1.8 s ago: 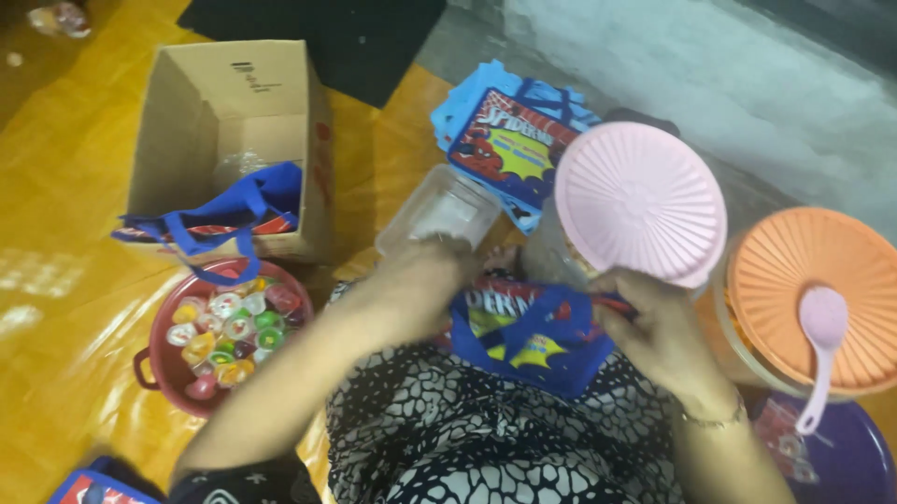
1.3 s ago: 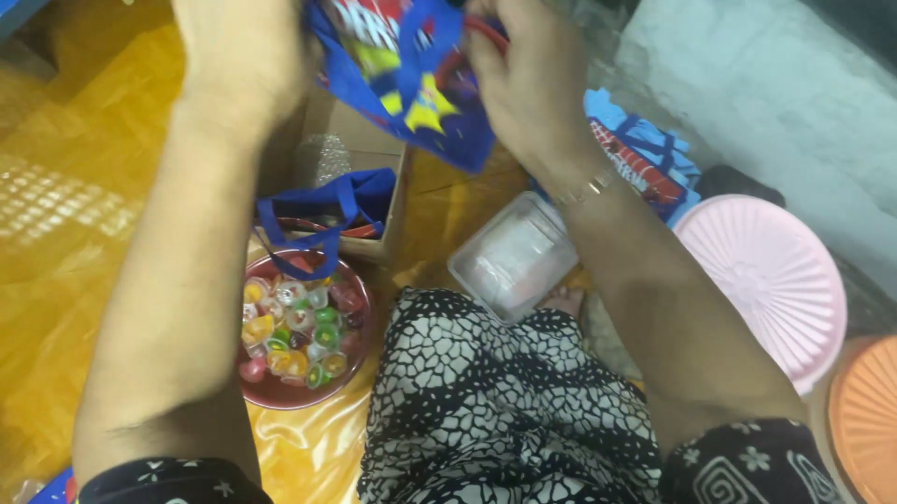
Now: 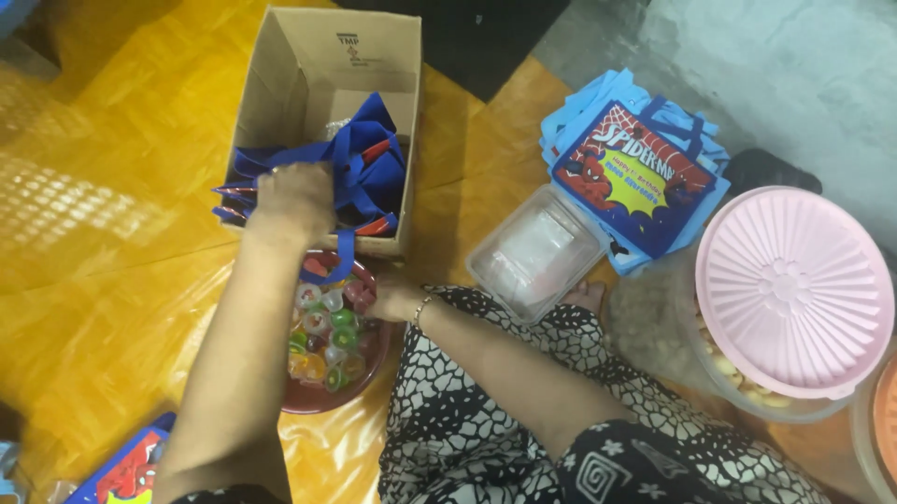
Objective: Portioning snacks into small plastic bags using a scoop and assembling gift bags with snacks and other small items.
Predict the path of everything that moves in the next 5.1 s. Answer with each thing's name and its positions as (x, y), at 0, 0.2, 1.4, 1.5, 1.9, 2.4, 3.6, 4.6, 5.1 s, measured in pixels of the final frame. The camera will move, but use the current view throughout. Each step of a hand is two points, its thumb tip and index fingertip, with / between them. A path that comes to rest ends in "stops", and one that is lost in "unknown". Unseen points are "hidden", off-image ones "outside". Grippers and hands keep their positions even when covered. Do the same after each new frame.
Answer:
red plastic bowl with handles: (322, 336) (324, 333) outside outside outside outside (797, 463) hidden hidden
pile of colorful jelly cups: (329, 333) (334, 328) (849, 473) outside outside outside outside stops
left hand: (315, 199)/(322, 190) (330, 205)/(332, 193) (551, 363)/(570, 329) (689, 450)/(723, 412) outside (701, 487)/(721, 450) (663, 432)/(631, 373) unknown
right hand: (356, 306)/(375, 302) (359, 309)/(373, 306) outside outside outside outside outside outside outside

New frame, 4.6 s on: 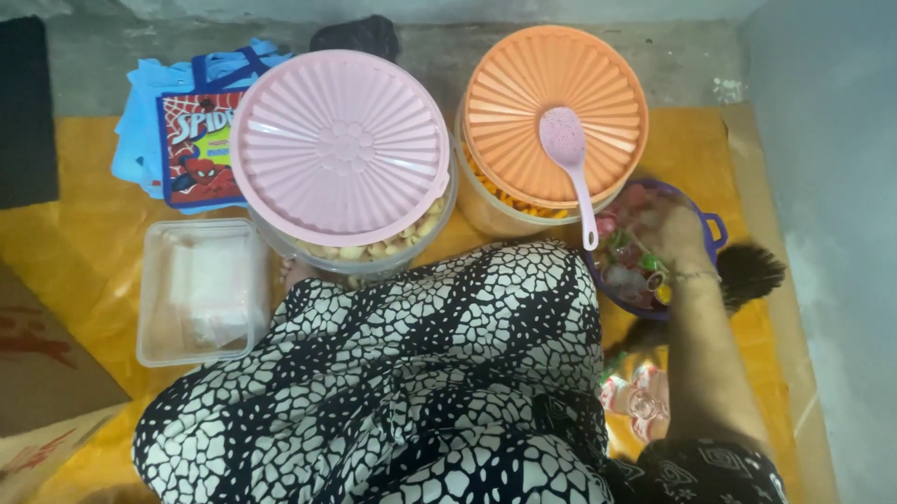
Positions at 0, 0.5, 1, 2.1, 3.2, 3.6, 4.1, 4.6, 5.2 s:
right hand: (629, 226)/(634, 200) (632, 250)/(638, 216) (612, 398)/(604, 394) (609, 365)/(605, 378) unknown

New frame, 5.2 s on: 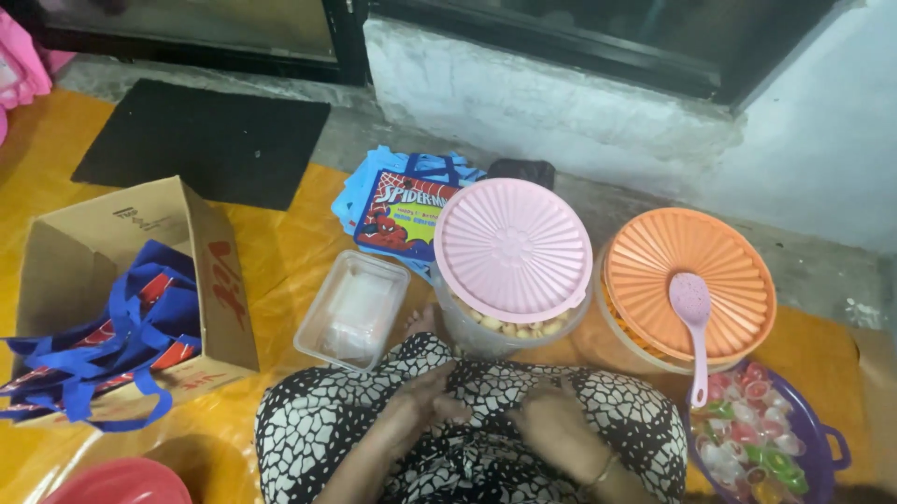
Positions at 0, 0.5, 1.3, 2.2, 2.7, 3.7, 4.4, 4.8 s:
left hand: (439, 370)/(452, 359) (415, 365)/(412, 359) (392, 354)/(395, 305) (376, 274)/(374, 262) (380, 289)/(373, 278) (379, 286)/(379, 279) (359, 269)/(361, 264) (357, 271)/(355, 266)
right hand: (496, 415)/(510, 400) (538, 401)/(543, 368) (536, 381)/(543, 375) (541, 379)/(546, 373) (546, 379)/(550, 370) (547, 377)/(549, 371) (542, 380)/(544, 371) (448, 353)/(452, 319)

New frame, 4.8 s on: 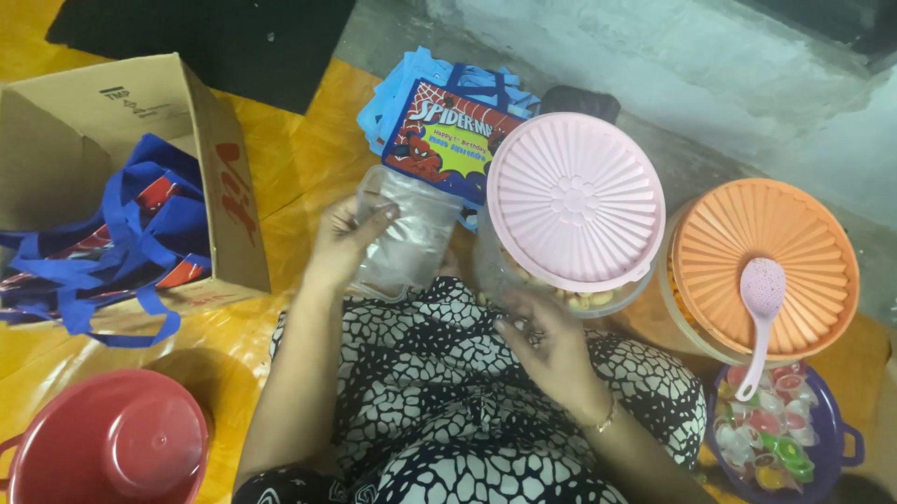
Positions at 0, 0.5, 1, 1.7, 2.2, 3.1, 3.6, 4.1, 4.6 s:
small clear plastic bag: (406, 235) (542, 262) (587, 291) (405, 272) (487, 271) (585, 300) (590, 292) (587, 299) (582, 305)
small clear plastic bag: hidden (402, 258) (396, 255) (348, 248) (365, 258) (363, 255) (369, 237) (377, 214) (387, 185)
left hand: (400, 215)/(400, 211) (431, 243)/(430, 235) (401, 214)/(392, 218) (372, 217)/(378, 211) (407, 206)/(412, 208) (416, 228)/(389, 198) (422, 217)/(387, 208) (406, 212)/(388, 208) (397, 172)/(389, 174)
right hand: (495, 321)/(503, 284) (576, 246)/(576, 250) (646, 274)/(633, 259) (448, 264)/(444, 249) (504, 257)/(504, 244) (619, 304)/(623, 285) (612, 303)/(616, 284) (609, 308)/(611, 291) (606, 313)/(605, 293)

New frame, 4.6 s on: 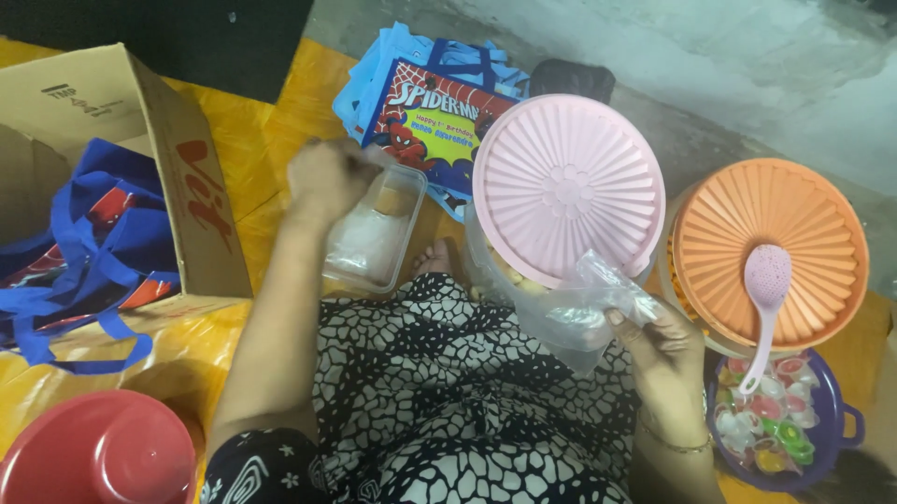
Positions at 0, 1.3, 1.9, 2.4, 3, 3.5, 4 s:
small clear plastic bag: (582, 308) (417, 314) (549, 341) (575, 368) (533, 383) (529, 409) (533, 405)
small clear plastic bag: (367, 182) (386, 290) (403, 292) (372, 246) (367, 255) stops
left hand: (377, 166)/(369, 168) (404, 264)/(405, 271) (379, 253)/(382, 252) (423, 255)/(406, 241) (539, 372)/(531, 362) (546, 427)/(518, 404) (557, 414)/(525, 353)
right hand: (608, 317)/(606, 295) (422, 279)/(425, 288) (588, 318)/(573, 321) (612, 333)/(595, 340) (562, 387)/(562, 360) (556, 423)/(561, 422) (533, 409)/(533, 405)

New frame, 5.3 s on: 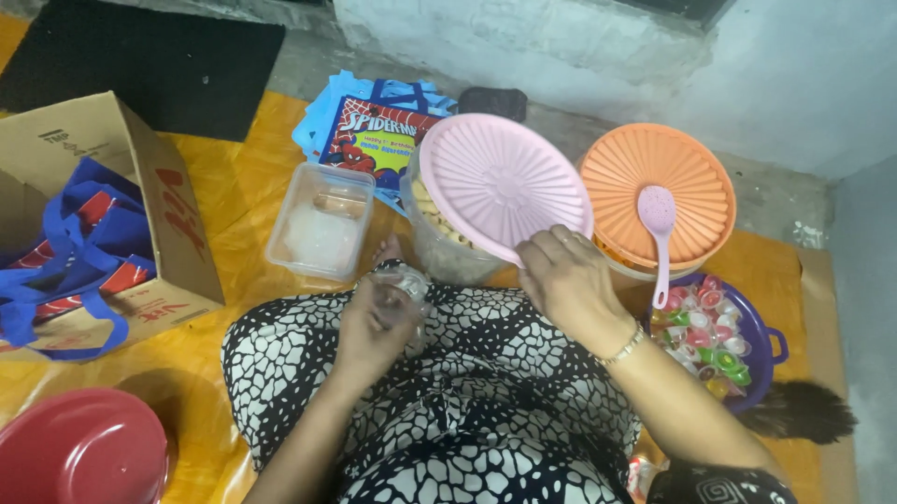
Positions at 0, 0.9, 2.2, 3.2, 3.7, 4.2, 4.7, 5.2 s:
round pink ribbed lid: (505, 189) (561, 199) (651, 195) stops
pink plastic scoop spoon: (659, 230) (661, 223) (575, 227) (545, 194) (521, 190) (541, 209) (519, 233) (506, 229)
small clear plastic bag: (402, 297) (468, 236) (466, 218) (403, 264) (404, 271) (419, 221) (424, 242) (420, 248)
left hand: (425, 304)/(405, 273) (505, 230)/(473, 214) (508, 233)/(450, 188) (442, 277)/(411, 251) (436, 299)/(403, 254) (438, 230)/(414, 215) (446, 247)/(421, 235) (443, 243)/(414, 226)
right hand: (518, 267)/(521, 259) (657, 275)/(669, 265) (609, 271)/(604, 260) (561, 224)/(565, 204) (542, 225)/(543, 215) (566, 229)/(574, 234) (532, 238)/(533, 239) (519, 237)/(522, 243)

